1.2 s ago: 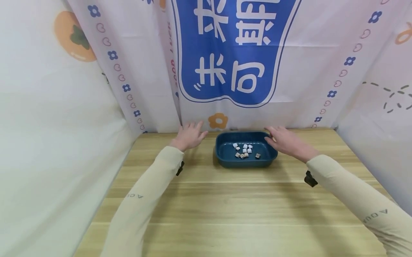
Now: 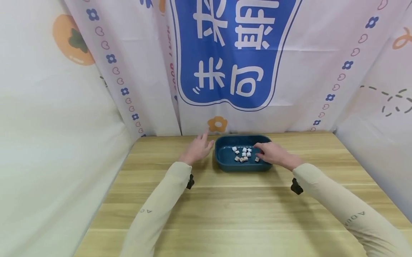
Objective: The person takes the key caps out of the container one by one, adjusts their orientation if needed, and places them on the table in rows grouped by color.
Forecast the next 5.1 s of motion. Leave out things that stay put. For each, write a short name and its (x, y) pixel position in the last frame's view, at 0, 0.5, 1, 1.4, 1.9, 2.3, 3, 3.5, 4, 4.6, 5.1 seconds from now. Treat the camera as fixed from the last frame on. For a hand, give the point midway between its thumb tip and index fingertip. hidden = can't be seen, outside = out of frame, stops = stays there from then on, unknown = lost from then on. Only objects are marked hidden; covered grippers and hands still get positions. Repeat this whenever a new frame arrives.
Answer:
beige key cap: (257, 159) (257, 159) (257, 159) (257, 159) (257, 159) (255, 159) (256, 157) (255, 152) (256, 148) (252, 152) (245, 159)
left hand: (206, 135) (210, 139) (212, 141) (212, 143) stops
right hand: (249, 151) (249, 155) (249, 157) (249, 158) (248, 158) (248, 159) (249, 157) (248, 153) (249, 149) (244, 154) (238, 160)

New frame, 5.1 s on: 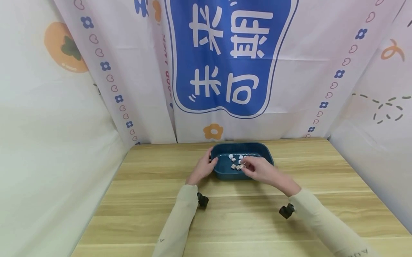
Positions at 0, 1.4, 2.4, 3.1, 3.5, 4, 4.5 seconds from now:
beige key cap: (242, 166) (233, 186) (225, 196) (223, 198) stops
right hand: (235, 167) (226, 186) (219, 196) (217, 198) (216, 199) (217, 197) (220, 188)

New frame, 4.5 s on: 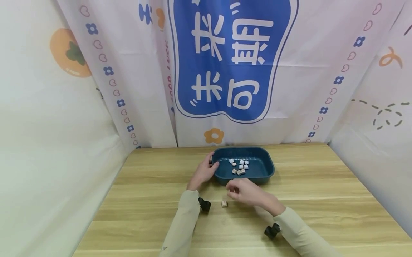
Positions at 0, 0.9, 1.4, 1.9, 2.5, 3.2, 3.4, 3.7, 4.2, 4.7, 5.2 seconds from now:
right hand: (221, 192) (227, 174) (231, 169) (235, 168) (237, 169) (236, 172) (236, 172) (236, 169) (239, 165) (238, 167) (237, 175)

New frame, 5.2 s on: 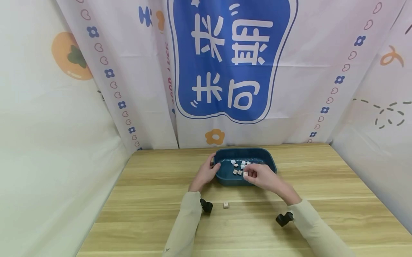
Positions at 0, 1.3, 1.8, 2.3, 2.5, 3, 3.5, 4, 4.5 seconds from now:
beige key cap: (245, 174) (238, 193) (237, 200) (236, 203) stops
right hand: (238, 176) (231, 194) (230, 201) (229, 204) (229, 204) (229, 204) (229, 204) (229, 196) (232, 187)

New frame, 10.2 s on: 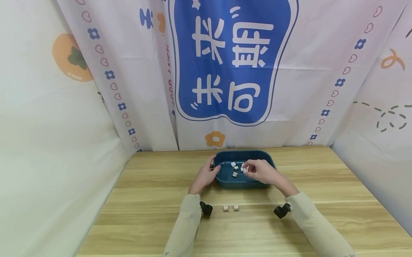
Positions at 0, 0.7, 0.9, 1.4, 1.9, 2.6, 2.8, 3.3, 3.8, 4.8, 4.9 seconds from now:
beige key cap: (245, 170) (246, 177) (246, 180) (247, 188) (248, 195) (247, 203) (246, 205) stops
right hand: (238, 172) (238, 179) (238, 181) (240, 189) (240, 196) (240, 203) (239, 205) (238, 206) (238, 207) (236, 194) (234, 193)

